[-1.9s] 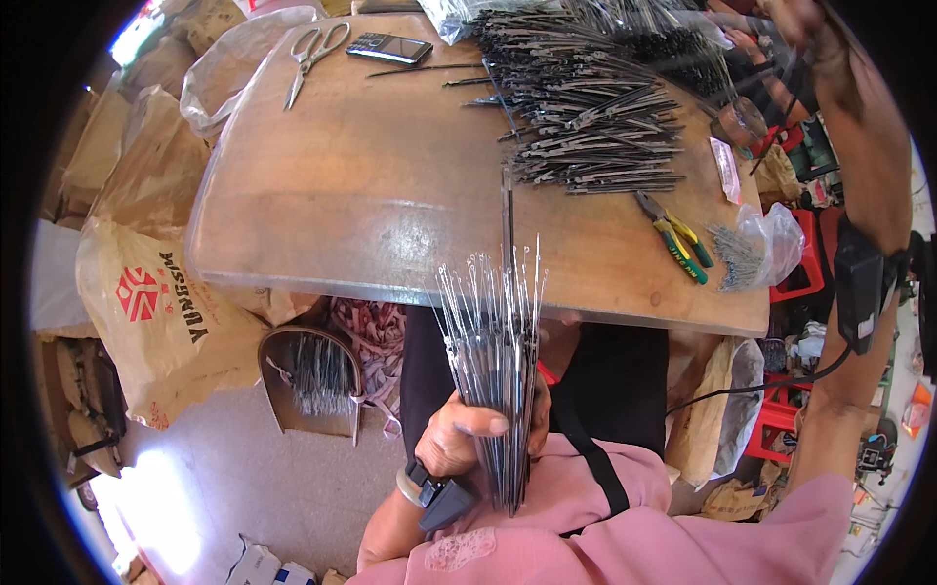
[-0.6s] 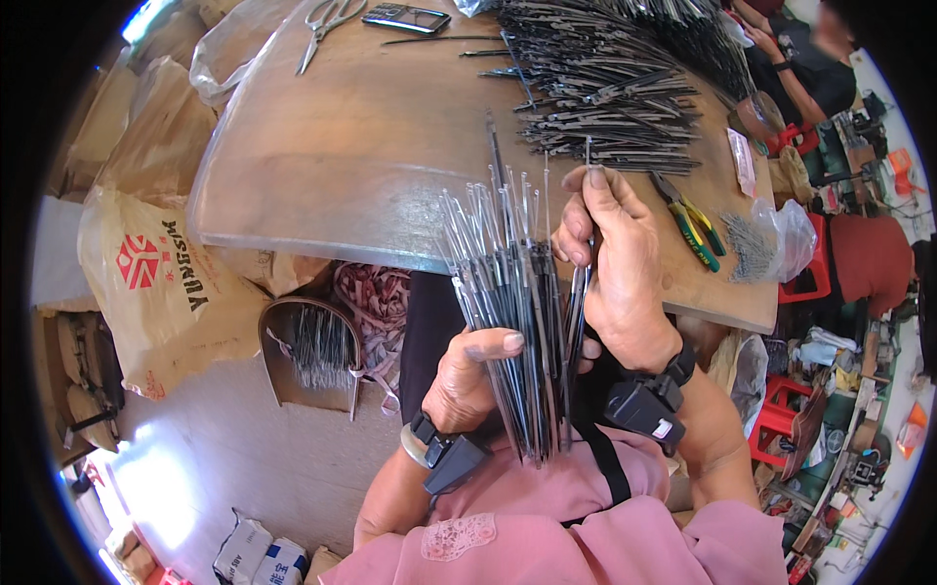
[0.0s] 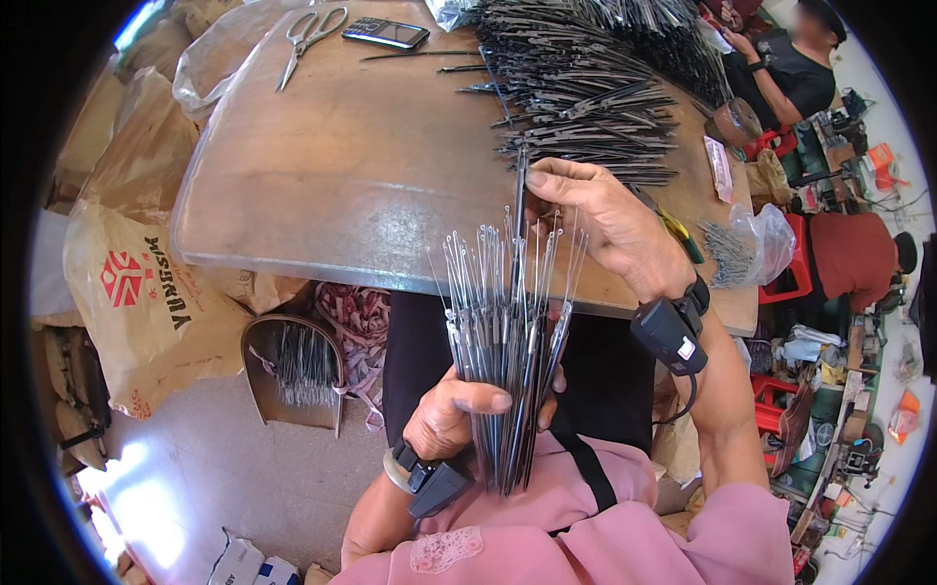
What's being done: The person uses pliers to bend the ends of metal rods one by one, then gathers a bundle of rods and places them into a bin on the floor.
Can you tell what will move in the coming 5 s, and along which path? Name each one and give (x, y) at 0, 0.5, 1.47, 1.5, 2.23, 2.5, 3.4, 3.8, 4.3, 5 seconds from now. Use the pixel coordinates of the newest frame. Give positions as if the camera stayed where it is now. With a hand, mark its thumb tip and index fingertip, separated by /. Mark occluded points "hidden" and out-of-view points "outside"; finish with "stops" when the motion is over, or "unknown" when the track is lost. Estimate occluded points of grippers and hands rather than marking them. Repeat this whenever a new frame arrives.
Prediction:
bundle of dark metal rods: (502, 358) (495, 362) (472, 355) (474, 352) (484, 354) (485, 355) (491, 355) (442, 338) (394, 94) (321, 247)
hinged metal rod: (520, 205) (574, 138) (522, 146) (518, 147) (496, 183) stops
left hand: (504, 405)/(550, 345) (481, 408)/(537, 360) (469, 400)/(519, 348) (472, 399)/(521, 347) (502, 400)/(530, 344) (503, 401)/(529, 347) (502, 399)/(538, 350) (463, 378)/(495, 320) (469, 145)/(397, 54) (393, 266)/(347, 210)
right hand: (541, 164)/(520, 184) (607, 84)/(594, 95) (557, 118)/(547, 127) (554, 119)/(544, 126) (504, 181)/(495, 195) (482, 211)/(492, 216) (483, 220)/(487, 230) (507, 271)/(507, 214) (397, 207)/(404, 64) (387, 342)/(382, 195)

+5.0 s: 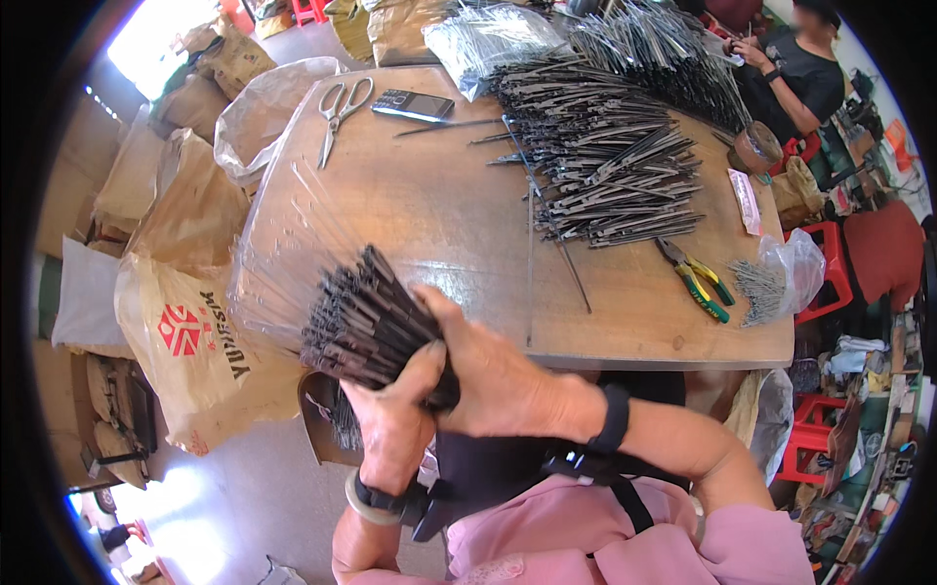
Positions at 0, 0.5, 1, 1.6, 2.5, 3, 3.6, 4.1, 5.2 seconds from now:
bundle of dark metal rods: (373, 329) (413, 436) (374, 400) (334, 511) (349, 402) (350, 414) (355, 409) (363, 406) (354, 411)
brown scoop-shaped bin: (325, 417) (325, 417) (325, 417) (325, 417) (325, 417) (338, 436) (344, 435) stops
left hand: (437, 346)/(393, 297) (480, 442)/(452, 404) (472, 395)/(407, 372) (325, 515)/(314, 499) (402, 444)/(414, 438) (418, 451)/(420, 453) (424, 453)/(427, 455) stops
right hand: (435, 405)/(423, 282) (485, 487)/(462, 371) (461, 474)/(416, 351) (382, 542)/(323, 490) (365, 388)/(344, 381) (355, 390)/(333, 401) (365, 385)/(336, 396) (368, 379)/(345, 395) (362, 391)/(337, 393)

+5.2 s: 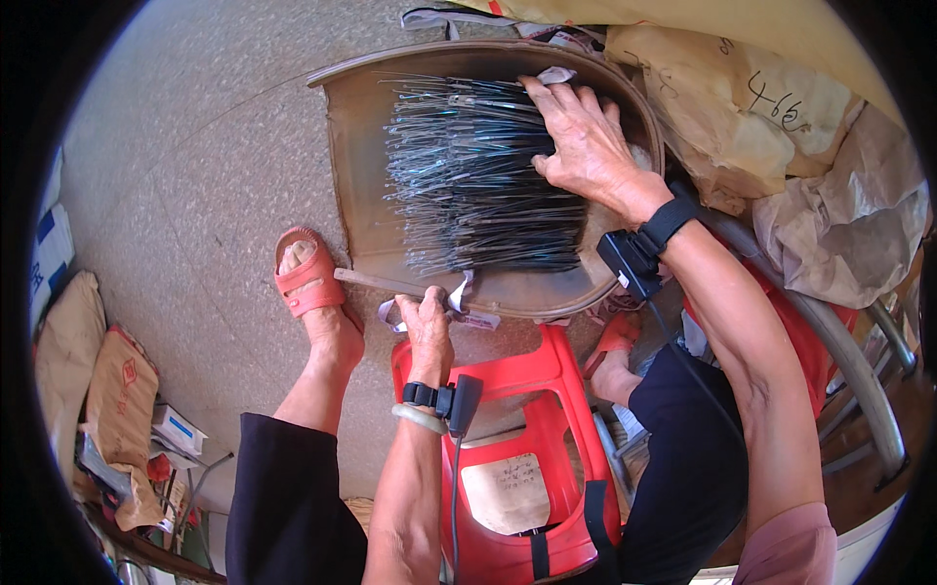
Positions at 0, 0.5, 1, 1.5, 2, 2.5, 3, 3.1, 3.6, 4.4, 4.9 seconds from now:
bundle of dark metal rods: (476, 117) (473, 123) (489, 100) stops
left hand: (436, 291)/(425, 287) (458, 283)/(464, 282) (481, 276)/(491, 275) (477, 278)/(487, 279) (484, 274)/(495, 275) (476, 276)/(490, 277) (479, 270)/(492, 273) stops
right hand: (549, 150)/(529, 80) (511, 121)/(515, 57) (557, 108)/(587, 64) (571, 148)/(585, 166) (586, 204)/(589, 138) (584, 193)/(601, 143) (570, 206)/(595, 154) (573, 206)/(597, 162) (578, 207)/(589, 165) (569, 223)/(593, 177) (572, 217)/(585, 181)

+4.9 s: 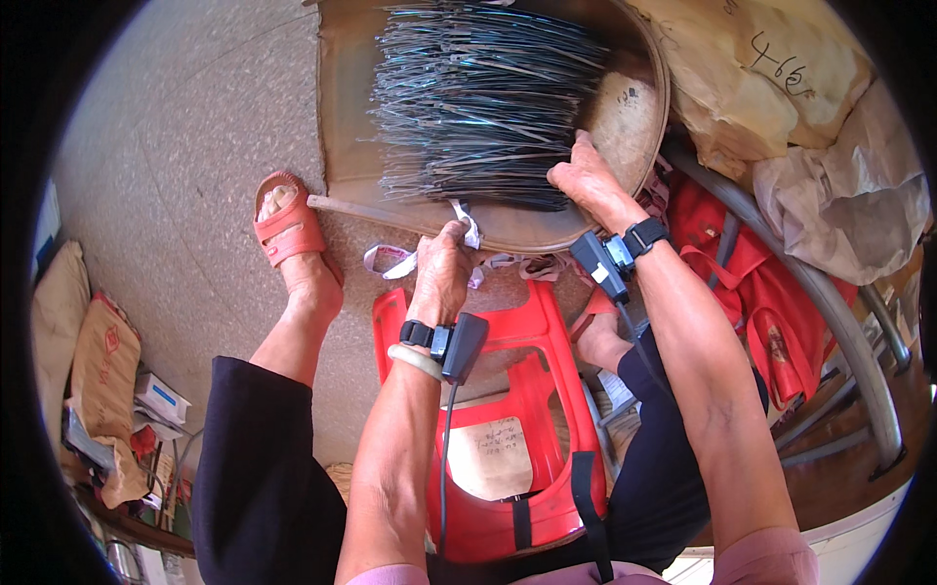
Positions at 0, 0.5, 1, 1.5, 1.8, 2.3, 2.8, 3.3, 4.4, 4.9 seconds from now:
hinged metal rod: hidden hidden hidden (754, 530) (754, 530) (748, 499) (722, 484) (708, 504) (756, 549) (725, 533)
brown scoop-shaped bin: (488, 114) (475, 105) (477, 92) hidden hidden hidden hidden hidden hidden (705, 580)
left hand: (458, 218)/(477, 221) (459, 217)/(450, 220) (475, 259)/(475, 241) (755, 573)/(775, 557) (773, 525)/(774, 523) (778, 524)/(778, 521) (736, 517)/(739, 515) (723, 526)/(727, 524) (723, 568)/(717, 563) (676, 567)/(680, 560)
right hand: (565, 169)/(580, 135) (583, 249)/(585, 204) (592, 495)/(606, 472) outside (653, 564)/(667, 566) (654, 553)/(671, 558) (653, 550)/(659, 550) (680, 521)/(679, 524) (630, 573)/(634, 568) (652, 574)/(656, 570)

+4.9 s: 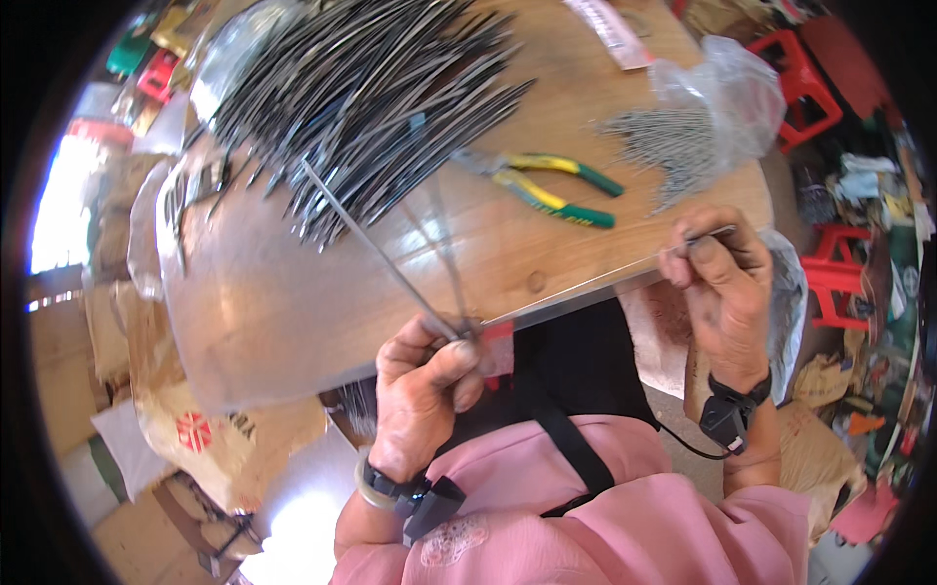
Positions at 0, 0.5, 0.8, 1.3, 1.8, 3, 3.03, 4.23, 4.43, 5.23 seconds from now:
hinged metal rod: (381, 252) (422, 275) (454, 277) (473, 286) (496, 295) (606, 338) (606, 338) (241, 301) (323, 318) (326, 315)
yellow and green pliers: (530, 181) (530, 181) (530, 181) (530, 181) (530, 181) (565, 329) (565, 329) (699, 141) (620, 166) (754, 179)
thin silver wire: (608, 275) (556, 331) (535, 340) (526, 360) (453, 413) hidden hidden hidden hidden hidden
left hand: (470, 347)/(470, 329) (500, 378)/(497, 366) (499, 378)/(499, 373) (502, 396)/(505, 395) (497, 370)/(513, 372) (492, 335)/(497, 331) (492, 333)/(497, 329) (266, 334)/(263, 324) (303, 316)/(288, 291) (396, 308)/(400, 303)
right hand: (699, 246)/(691, 227) (601, 301)/(599, 291) (568, 317)/(566, 309) (563, 327)/(560, 320) (530, 345)/(519, 334) (579, 374)/(580, 329) (578, 372)/(579, 329) (683, 194)/(687, 172) (671, 184)/(661, 168) (721, 231)/(720, 216)

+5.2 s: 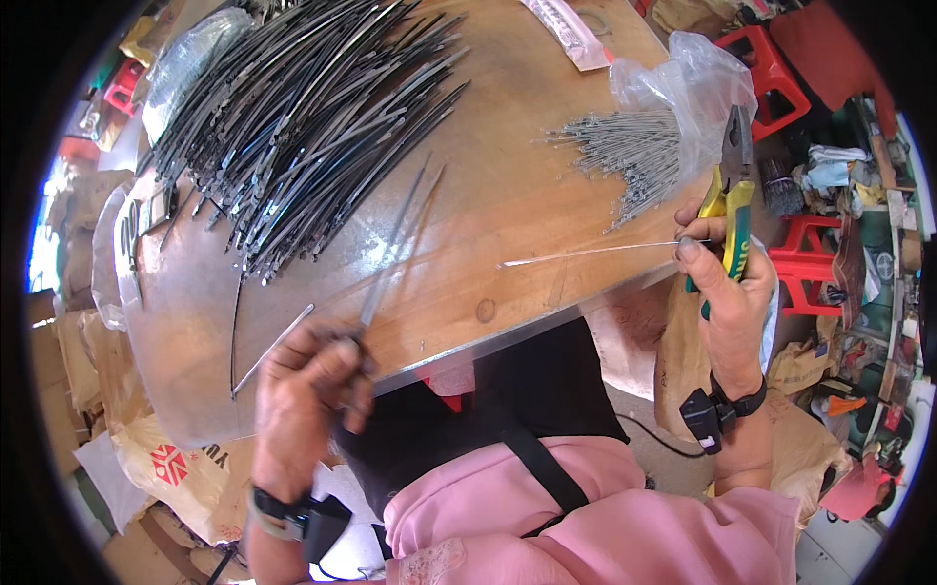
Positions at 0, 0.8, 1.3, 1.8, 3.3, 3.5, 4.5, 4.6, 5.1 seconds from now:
hinged metal rod: (389, 256) (350, 303) (346, 305) (323, 320) (383, 338) (428, 334) (430, 402) (366, 360) (239, 329)
yellow and green pliers: (731, 193) (668, 226) (632, 235) (636, 260) (472, 338) (458, 371) (452, 401) (414, 384) (498, 317)
thin silver wire: (593, 252) (530, 346) (512, 341) (516, 336) (442, 431) hidden hidden hidden hidden
left hand: (342, 344)/(346, 337) (447, 395)/(443, 396) (440, 393)/(440, 384) (449, 396)/(450, 381) (431, 420)/(446, 392) (460, 411)/(472, 390) (377, 402)/(368, 401) (332, 394)/(329, 395) (243, 381)/(223, 365)
right hand: (692, 248)/(690, 231) (638, 302)/(635, 279) (620, 298)/(616, 275) (617, 310)/(613, 290) (529, 364)/(508, 340) (519, 385)/(503, 360) (487, 428)/(479, 400) (461, 422)/(449, 387) (485, 372)/(505, 346)

